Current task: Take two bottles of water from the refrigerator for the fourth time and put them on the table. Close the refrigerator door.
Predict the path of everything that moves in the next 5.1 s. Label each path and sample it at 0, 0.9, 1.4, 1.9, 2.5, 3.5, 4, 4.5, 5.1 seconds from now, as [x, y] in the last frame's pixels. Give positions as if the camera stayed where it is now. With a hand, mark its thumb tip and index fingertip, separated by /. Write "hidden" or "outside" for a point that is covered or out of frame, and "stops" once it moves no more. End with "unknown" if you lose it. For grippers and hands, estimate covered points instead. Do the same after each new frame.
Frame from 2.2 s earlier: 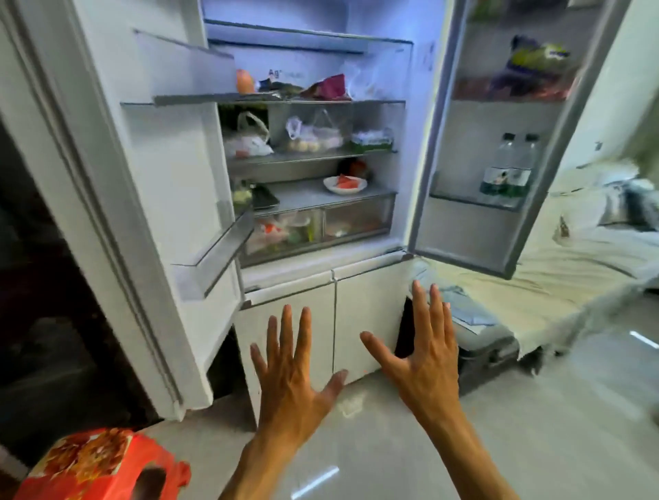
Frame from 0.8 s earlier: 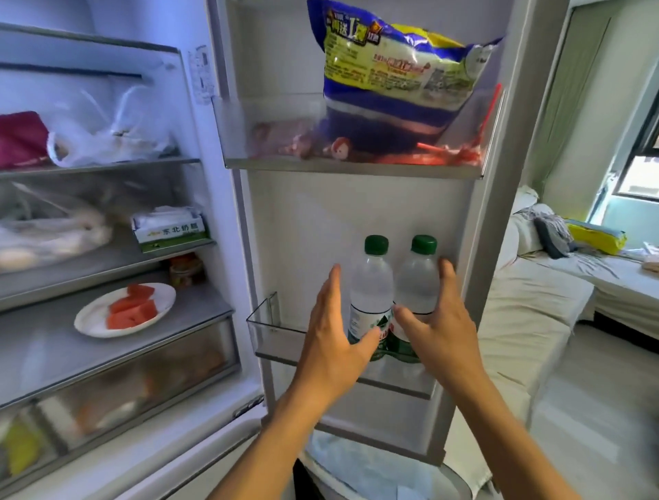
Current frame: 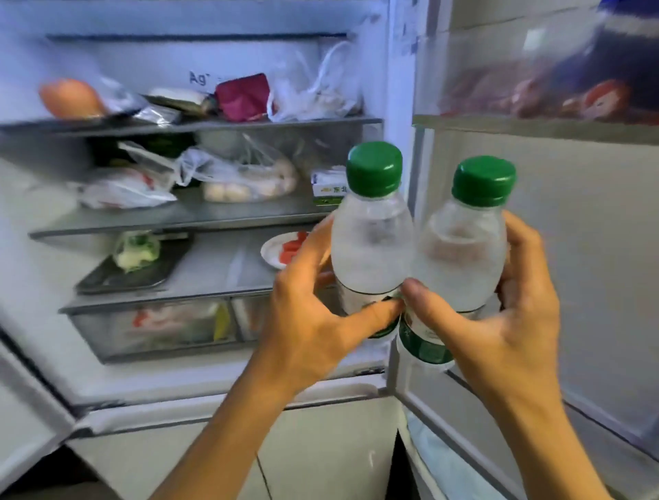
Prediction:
green-capped water bottle: [372, 245] hidden hidden hidden outside outside outside outside hidden
green-capped water bottle: [455, 266] hidden hidden outside outside outside outside outside hidden

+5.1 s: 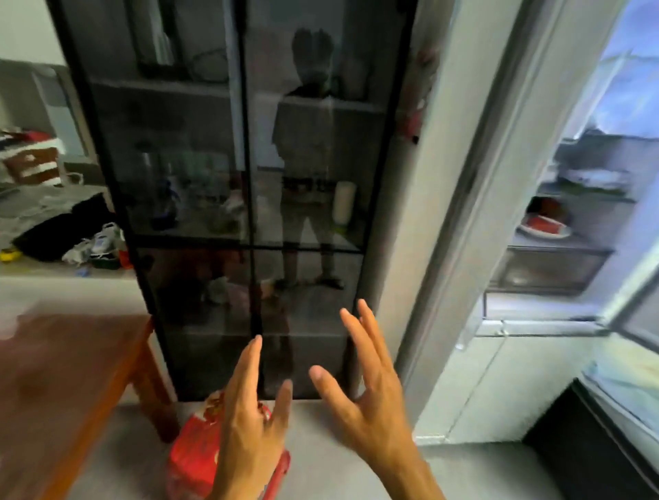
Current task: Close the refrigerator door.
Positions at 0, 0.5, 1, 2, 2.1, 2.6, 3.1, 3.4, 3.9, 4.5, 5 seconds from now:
white left refrigerator door: [510, 191] [510, 191] [510, 218] [637, 188] [626, 184] [585, 172] [549, 167] [530, 167] [518, 155] stops
white right refrigerator door: [638, 314] [638, 314] [638, 314] [638, 314] [638, 314] [638, 314] [638, 314] [638, 314] [638, 314] [638, 314] outside
left hand: [290, 383]/[260, 339] [457, 348]/[408, 315] [450, 323]/[412, 303] [641, 300]/[630, 257] [636, 294]/[616, 252] [609, 259]/[591, 230] [577, 250]/[569, 221] [570, 249]/[561, 219] [599, 269]/[595, 235] outside outside
right hand: [312, 369]/[340, 307] [549, 394]/[568, 333] [551, 358]/[570, 307] [658, 260]/[631, 248] [658, 255]/[631, 244] [611, 259]/[614, 237] [595, 248]/[598, 226] [586, 245]/[581, 226] [648, 267]/[655, 249] outside outside

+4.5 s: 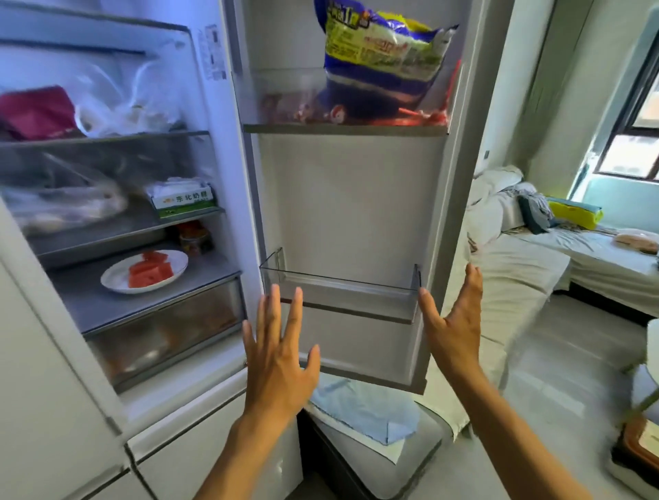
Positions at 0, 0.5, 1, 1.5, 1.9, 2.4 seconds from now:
white right refrigerator door: [355, 191] [341, 180] [333, 201] [222, 216] [179, 194] [184, 179]
left hand: [319, 345]/[297, 288] [370, 352]/[344, 295] [331, 383]/[302, 326] [154, 464]/[90, 419] outside outside
right hand: [422, 284]/[469, 260] [437, 265]/[459, 251] [433, 314]/[446, 289] [240, 389]/[277, 321] [59, 386]/[96, 307] [74, 357]/[54, 295]

